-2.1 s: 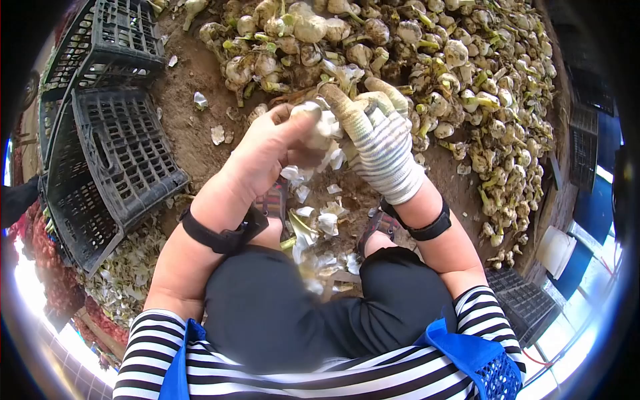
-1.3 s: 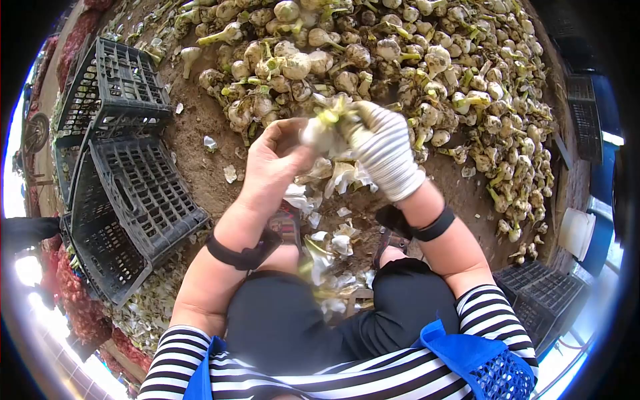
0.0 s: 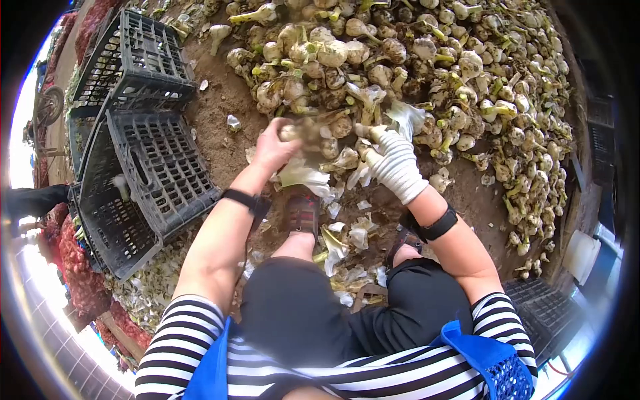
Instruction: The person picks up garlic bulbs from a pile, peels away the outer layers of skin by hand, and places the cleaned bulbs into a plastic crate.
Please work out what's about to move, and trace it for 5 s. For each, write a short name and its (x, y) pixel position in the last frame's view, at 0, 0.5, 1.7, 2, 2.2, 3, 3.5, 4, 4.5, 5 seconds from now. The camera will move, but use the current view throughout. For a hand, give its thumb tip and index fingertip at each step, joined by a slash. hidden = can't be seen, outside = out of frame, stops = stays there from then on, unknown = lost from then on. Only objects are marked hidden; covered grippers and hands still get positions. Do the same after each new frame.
garlic bulb: (291, 133) (341, 128) (372, 123) (371, 106) (370, 113) (344, 131) (331, 117) (72, 182) hidden hidden
garlic bulb: hidden hidden hidden hidden hidden hidden hidden (300, 132) (324, 127) (335, 124)
left hand: (300, 142)/(291, 122) (362, 153)/(353, 108) (386, 128)/(376, 123) (382, 118)/(362, 90) (371, 107)/(367, 97) (329, 101)/(349, 108) (303, 98)/(330, 97) (195, 101)/(226, 86) (331, 137)/(317, 115) (341, 133)/(339, 100)
right hand: (363, 152)/(357, 129) (411, 101)/(408, 72) (401, 136)/(394, 97) (417, 94)/(417, 61) (399, 98)/(381, 90) (419, 94)/(392, 78) (338, 142)/(337, 137) (350, 169)/(347, 148) (349, 212)/(348, 204) (380, 133)/(367, 138)

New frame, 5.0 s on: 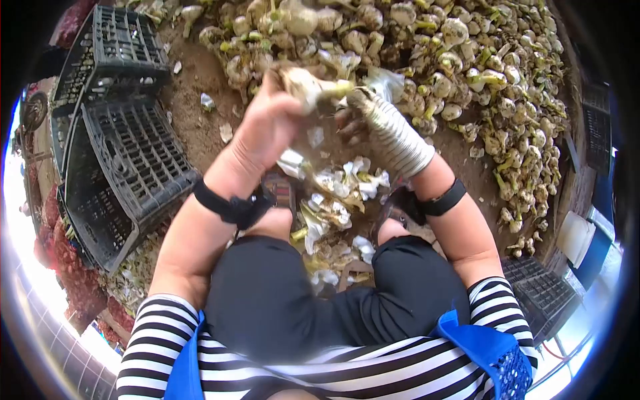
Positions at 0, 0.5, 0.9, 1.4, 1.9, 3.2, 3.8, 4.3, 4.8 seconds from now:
garlic bulb: (299, 90) (305, 102) (298, 103) (301, 102) (304, 90) (49, 116) hidden hidden hidden
garlic bulb: hidden hidden hidden hidden hidden hidden (355, 93) (310, 110) (311, 109)
left hand: (300, 96)/(301, 64) (319, 123)/(304, 75) (310, 121)/(299, 77) (318, 113)/(303, 82) (332, 109)/(304, 75) (58, 139)/(78, 63) (295, 86)/(282, 65) (328, 144)/(323, 86) (319, 130)/(315, 85)
right hand: (347, 96)/(335, 103) (320, 85)/(318, 48) (327, 113)/(300, 68) (326, 115)/(309, 70) (328, 74)/(318, 61) (349, 113)/(338, 99) (374, 88)/(374, 82) (329, 91)/(325, 53) (329, 116)/(312, 77)

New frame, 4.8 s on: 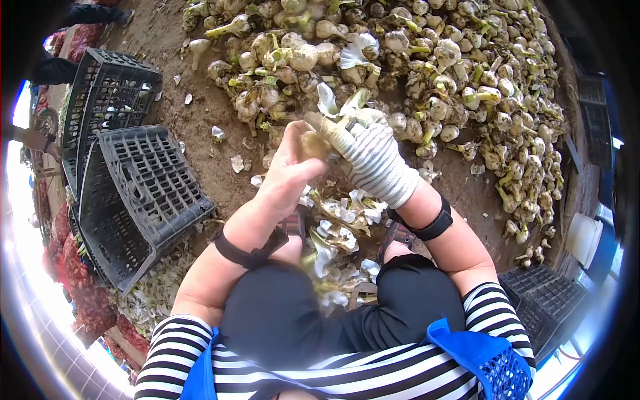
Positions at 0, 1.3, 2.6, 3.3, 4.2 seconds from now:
garlic bulb: (314, 146) (323, 132) hidden hidden hidden
garlic bulb: hidden hidden (301, 136) (316, 146) (319, 125)
left hand: (322, 165)/(317, 122) (301, 135)/(305, 123) (323, 153)/(300, 109) (333, 165)/(320, 122) (326, 131)/(307, 111)
right hand: (331, 151)/(313, 117) (352, 97)/(348, 102) (381, 92)/(378, 54) (340, 151)/(318, 118) (346, 116)/(345, 105)

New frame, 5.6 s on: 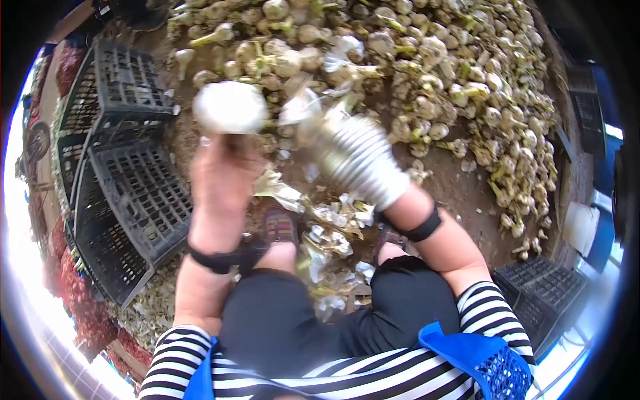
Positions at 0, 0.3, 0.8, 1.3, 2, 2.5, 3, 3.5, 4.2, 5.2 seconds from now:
garlic bulb: (230, 108) (62, 200) hidden hidden hidden hidden hidden hidden hidden hidden
garlic bulb: hidden hidden (310, 144) (294, 149) (306, 146) (307, 132) (315, 137) (268, 117) (306, 131) (202, 108)
left hand: (206, 129)/(219, 106) (119, 140)/(164, 93) (317, 165)/(305, 116) (311, 175)/(286, 127) (292, 140)/(311, 142) (268, 123)/(306, 129) (294, 148)/(287, 133) (240, 130)/(254, 120) (271, 133)/(291, 129) (314, 172)/(305, 138)
right hand: (324, 136)/(318, 128) (377, 134)/(380, 120) (340, 127)/(326, 118) (342, 119)/(350, 72) (325, 137)/(316, 99) (329, 123)/(326, 115) (334, 109)/(333, 106) (432, 50)/(429, 37) (333, 111)/(332, 100) (362, 107)/(358, 82)

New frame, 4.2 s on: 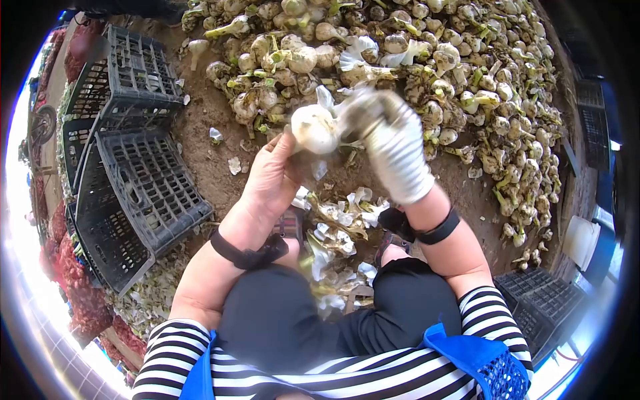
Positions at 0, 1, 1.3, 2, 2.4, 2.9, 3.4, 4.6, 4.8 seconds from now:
garlic bulb: (316, 129) (212, 99) stops
garlic bulb: hidden (312, 150) (313, 154) (313, 146) (299, 111) (286, 120) (288, 121) (271, 136) (266, 127)
left hand: (286, 126)/(306, 124) (327, 169)/(318, 134) (326, 175)/(318, 137) (307, 134)/(321, 135) (278, 107)/(300, 98) (270, 117)/(282, 101) (278, 137)/(267, 106) (235, 123)/(260, 122) (233, 125)/(250, 125)
right hand: (352, 108)/(350, 97) (377, 107)/(374, 82) (343, 128)/(347, 88) (342, 138)/(314, 106) (326, 80)/(310, 89) (302, 90)/(295, 83) (299, 97)/(289, 95) (285, 138)/(294, 128) (301, 141)/(293, 134)

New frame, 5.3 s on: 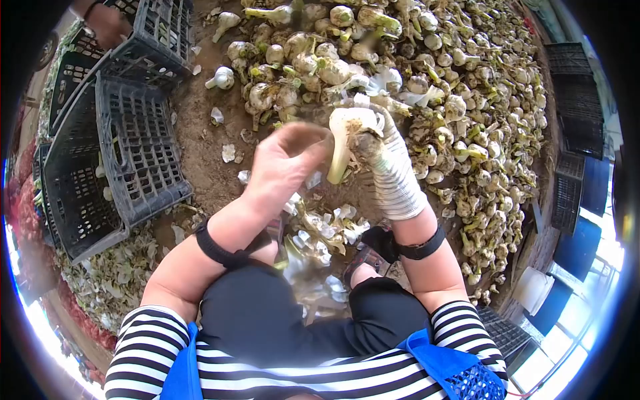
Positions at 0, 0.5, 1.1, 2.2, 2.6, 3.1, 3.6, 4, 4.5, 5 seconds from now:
garlic bulb: (223, 78) (223, 78) (223, 78) (223, 78) (223, 78) (228, 102) hidden hidden hidden hidden
garlic bulb: (352, 125) (348, 158) (346, 155) (330, 182) (56, 140) hidden hidden hidden hidden hidden
bunch of garlic peels: hidden hidden hidden (325, 232) (325, 232) (325, 232) (320, 231) (349, 190) (329, 195) (323, 170)
left hand: (326, 143)/(321, 131) (328, 169)/(324, 152) (322, 169)/(320, 161) (340, 212)/(343, 163) (182, 42)/(157, 44) (237, 107)/(216, 92) (99, 133)/(132, 105) (339, 210)/(340, 171) (299, 159)/(287, 134) (290, 194)/(301, 174)
right hand: (352, 136)/(359, 97) (347, 177)/(349, 131) (339, 172)/(348, 138) (344, 141)/(340, 135) (349, 183)/(338, 172) (343, 187)/(340, 190) (338, 233)/(330, 204) (354, 181)/(334, 184) (336, 203)/(329, 204) (350, 211)/(349, 191)

